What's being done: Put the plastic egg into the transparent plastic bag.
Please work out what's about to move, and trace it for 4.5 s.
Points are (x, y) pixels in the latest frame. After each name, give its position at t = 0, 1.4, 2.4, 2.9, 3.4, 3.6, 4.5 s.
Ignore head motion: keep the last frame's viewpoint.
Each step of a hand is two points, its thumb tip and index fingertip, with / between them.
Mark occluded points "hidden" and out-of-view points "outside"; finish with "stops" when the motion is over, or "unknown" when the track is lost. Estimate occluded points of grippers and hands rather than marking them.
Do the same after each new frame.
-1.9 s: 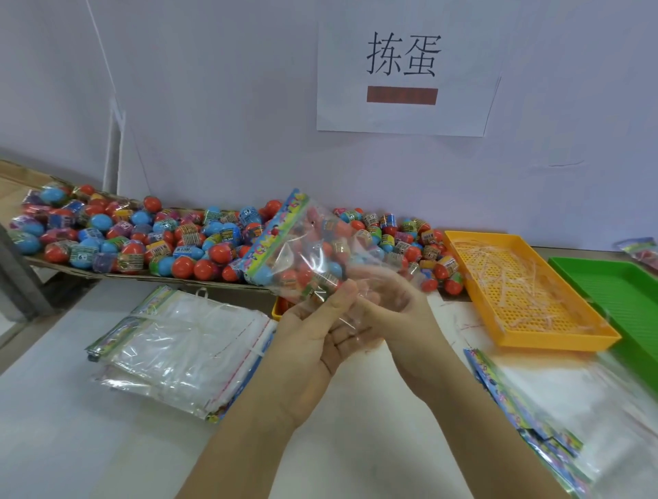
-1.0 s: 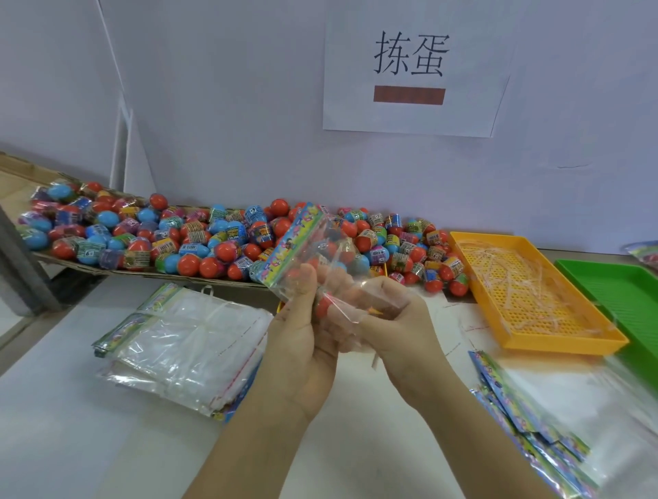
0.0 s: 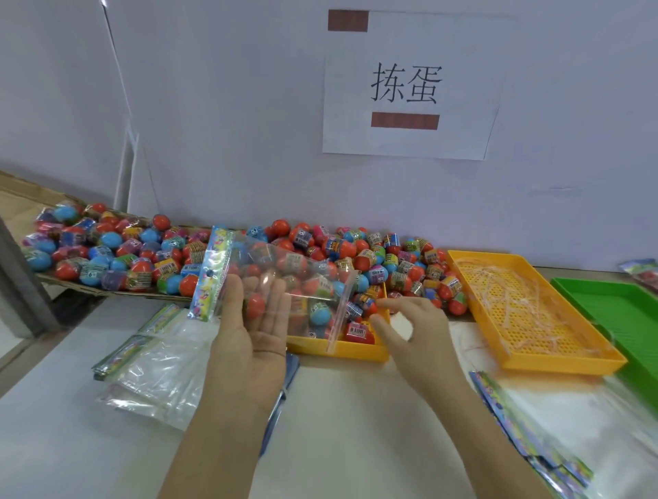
clear plastic bag with colorful header: (276, 290) (290, 292) (294, 286) (292, 292) (310, 293) (310, 293) (342, 309)
red egg with green label: (254, 305) (276, 314) (279, 306) (288, 310) (298, 314) (292, 319) (316, 324)
red egg with pink label: (357, 331) (351, 317) (324, 320) (311, 327) (341, 301) (330, 299) (346, 304)
left hand: (240, 274)/(259, 271) (287, 287)/(299, 281) (314, 295)/(308, 276) (308, 293)/(311, 278) (334, 303)/(335, 292) (333, 303)/(333, 287) (364, 330)/(363, 303)
right hand: (372, 314)/(370, 303) (346, 337)/(345, 299) (334, 331)/(326, 303) (323, 339)/(324, 311) (342, 313)/(362, 290) (342, 314)/(360, 287) (366, 325)/(368, 320)

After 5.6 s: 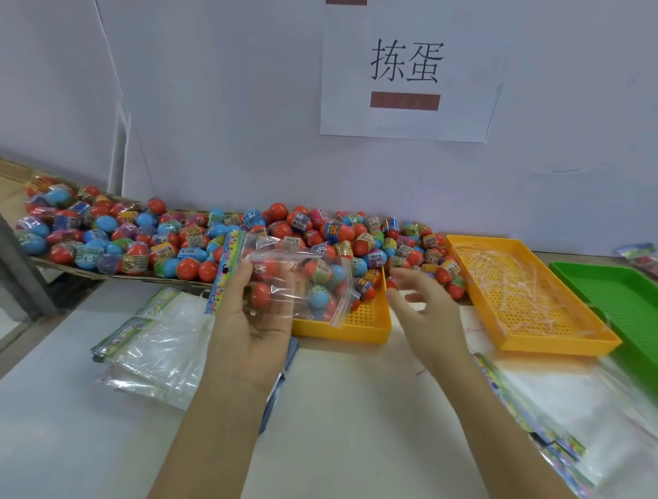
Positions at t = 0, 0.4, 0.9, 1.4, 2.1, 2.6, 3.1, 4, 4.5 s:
clear plastic bag with colorful header: (282, 280) (292, 278) (299, 273) (291, 272) (297, 273) (292, 280) (266, 277) (282, 276) (302, 283)
red egg with green label: (257, 296) (267, 292) (274, 287) (269, 288) (272, 291) hidden hidden hidden hidden
red egg with pink label: (269, 270) (279, 266) (281, 259) (280, 259) (290, 263) (285, 273) (254, 265) (272, 266) (290, 269)
red egg with blue label: hidden hidden (388, 262) (345, 274) (309, 307) (299, 307) (263, 297) (286, 303) (306, 308)
blue egg with yellow-green label: (319, 299) (319, 299) (319, 299) (319, 299) (319, 299) (319, 299) (319, 299) (323, 291) (330, 276)
left hand: (253, 258)/(263, 252) (263, 260)/(273, 250) (289, 272)/(293, 251) (286, 268)/(292, 252) (299, 273)/(309, 257) (285, 265)/(302, 254) (235, 253)/(248, 241) (269, 260)/(286, 252) (294, 266)/(302, 253)
right hand: (388, 284)/(385, 268) (344, 295)/(343, 283) (377, 269)/(392, 251) (348, 287)/(354, 264) (323, 314)/(320, 300) (323, 303)/(320, 291) (327, 286)/(328, 286) (326, 301)/(337, 279) (320, 297)/(344, 274)

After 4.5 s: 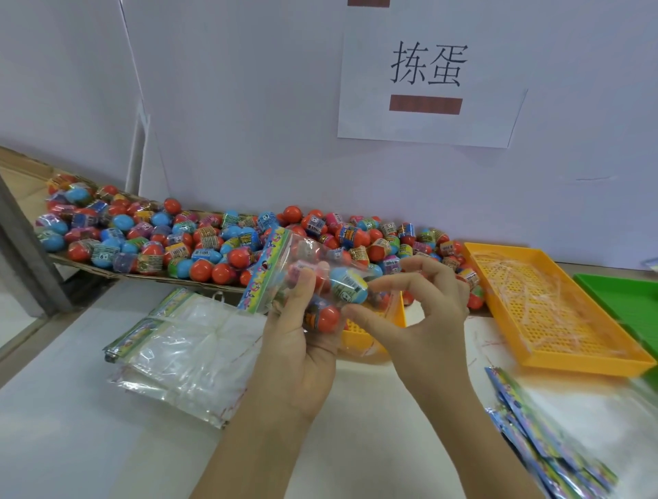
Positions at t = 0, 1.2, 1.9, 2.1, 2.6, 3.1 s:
clear plastic bag with colorful header: (319, 290) (314, 292) (371, 277) (430, 334) (403, 342) (386, 354)
red egg with green label: hidden hidden (354, 307) (372, 324) (420, 368) (404, 381)
red egg with pink label: (306, 275) (288, 276) (338, 279) (352, 302) (388, 363) (373, 374)
red egg with blue label: (322, 316) (312, 318) (395, 280) (451, 316) (430, 324) (414, 339)
blue egg with yellow-green label: (347, 284) (319, 286) (376, 257) (432, 348) (398, 323) (386, 338)
left hand: (311, 272)/(318, 259) (307, 272)/(304, 259) (244, 272)/(298, 257) (338, 263)/(345, 264) (390, 309)/(396, 293) (364, 298)/(371, 301)
right hand: (337, 305)/(362, 282) (394, 278)/(416, 257) (429, 257)/(505, 214) (455, 254)/(513, 210) (442, 268)/(485, 238) (393, 276)/(393, 267)

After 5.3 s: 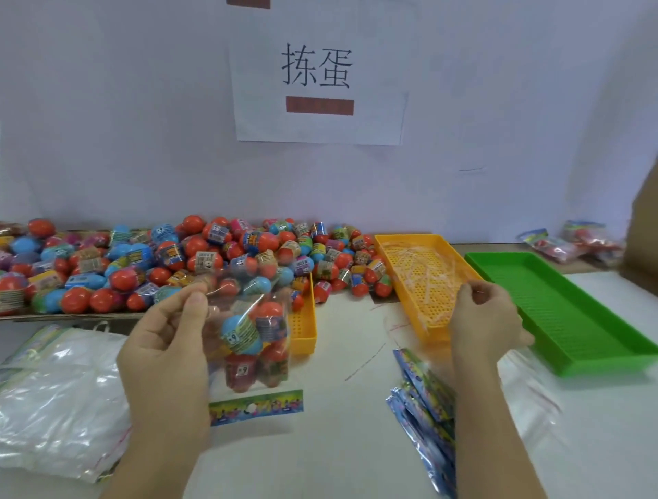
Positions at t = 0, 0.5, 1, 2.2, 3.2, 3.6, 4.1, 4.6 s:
clear plastic bag with colorful header: (250, 348) (254, 347) (258, 346) (267, 346) (267, 347) (267, 346) (271, 346) (276, 350)
red egg with green label: (272, 365) (277, 365) (282, 366) (288, 369) (288, 370) (288, 368) (292, 372) (297, 374)
red egg with pink label: (241, 370) (245, 371) (250, 371) (256, 373) (256, 374) (255, 372) (260, 374) (265, 378)
red egg with blue label: (269, 322) (273, 323) (276, 323) (286, 327) (288, 329) (287, 327) (292, 333) (296, 330)
blue egg with yellow-green label: (242, 334) (245, 335) (248, 336) (255, 339) (257, 340) (256, 339) (262, 341) (265, 342)
thin clear adhesive backing strip: (468, 286) (454, 277) (454, 276) (478, 271) (497, 256) (496, 262) (494, 272) (492, 286)
right hand: (473, 285)/(470, 285) (462, 292)/(438, 277) (464, 291)/(443, 297) (459, 261)/(464, 298) (428, 277)/(508, 246) (526, 221)/(550, 206) (443, 201)/(437, 221) (291, 300)/(289, 265)

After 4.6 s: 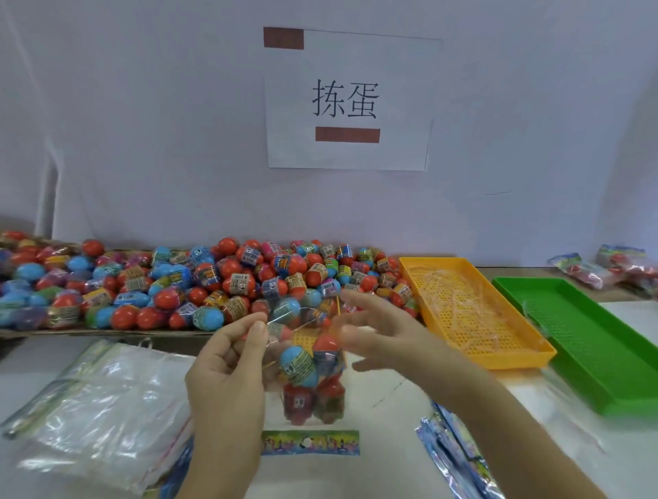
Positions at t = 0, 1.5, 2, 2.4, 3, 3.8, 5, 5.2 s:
clear plastic bag with colorful header: (308, 376) (307, 376) (305, 370) (312, 368) (310, 381) (327, 383) (331, 401) (332, 407)
red egg with green label: (329, 400) (325, 395) (323, 393) (330, 386) (331, 407) (349, 401) (354, 414) (354, 416)
red egg with pink label: (298, 402) (294, 400) (292, 397) (299, 391) (295, 406) (315, 405) (317, 419) (316, 422)
red egg with blue label: (328, 356) (324, 348) (322, 343) (325, 338) (333, 349) (342, 348) (348, 356) (349, 360)
blue egg with yellow-green label: (298, 366) (298, 357) (291, 353) (296, 349) (300, 356) (310, 357) (313, 368) (313, 369)
left hand: (258, 321)/(267, 312) (285, 329)/(296, 319) (274, 323)/(291, 311) (275, 323)/(290, 309) (277, 336)/(287, 316) (280, 347)/(289, 336) (296, 348)/(294, 343) (278, 350)/(293, 350)
right hand: (330, 331)/(322, 292) (322, 336)/(317, 335) (335, 326)/(316, 320) (338, 316)/(330, 325) (363, 335)/(351, 330) (368, 336)/(356, 330) (391, 344)/(373, 318) (395, 341)/(384, 335)

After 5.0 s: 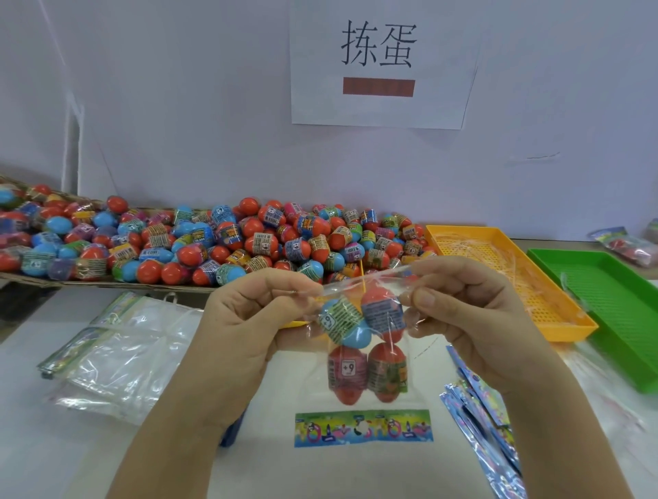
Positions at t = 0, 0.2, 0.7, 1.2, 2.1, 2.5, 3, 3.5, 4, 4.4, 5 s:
clear plastic bag with colorful header: (363, 357) (364, 363) (369, 370) (358, 359) (361, 358) (359, 339) (363, 329) (355, 312) (346, 318) (336, 319) (388, 319)
red egg with green label: (388, 371) (388, 374) (394, 379) (379, 369) (384, 370) (383, 349) (389, 339) (373, 324) (366, 330) (356, 333) (412, 328)
red egg with pink label: (347, 374) (347, 377) (352, 385) (341, 371) (343, 364) (347, 352) (351, 343) (340, 325) (329, 333) (320, 335) (376, 333)
red egg with blue label: (382, 313) (384, 317) (387, 324) (374, 322) (386, 315) (387, 300) (384, 291) (367, 290) (365, 292) (358, 293) (411, 290)
blue egg with yellow-green label: (344, 323) (344, 324) (347, 335) (344, 332) (350, 315) (350, 307) (351, 298) (333, 296) (328, 299) (320, 297) (376, 289)
left hand: (325, 303)/(325, 296) (305, 304)/(323, 304) (302, 324)/(322, 321) (349, 335)/(319, 310) (333, 302)/(356, 304) (346, 301)/(357, 282) (345, 301)/(332, 250) (295, 275)/(308, 277) (308, 267)/(300, 272) (302, 278)/(307, 268) (263, 243)/(285, 253)
right hand: (432, 300)/(410, 275) (438, 297)/(423, 291) (439, 298)/(430, 299) (429, 305)/(426, 309) (441, 293)/(437, 295) (434, 290)/(406, 242) (408, 294)/(388, 255) (371, 312)/(371, 267) (367, 313)/(385, 271) (389, 264)/(383, 278) (444, 246)/(436, 272)

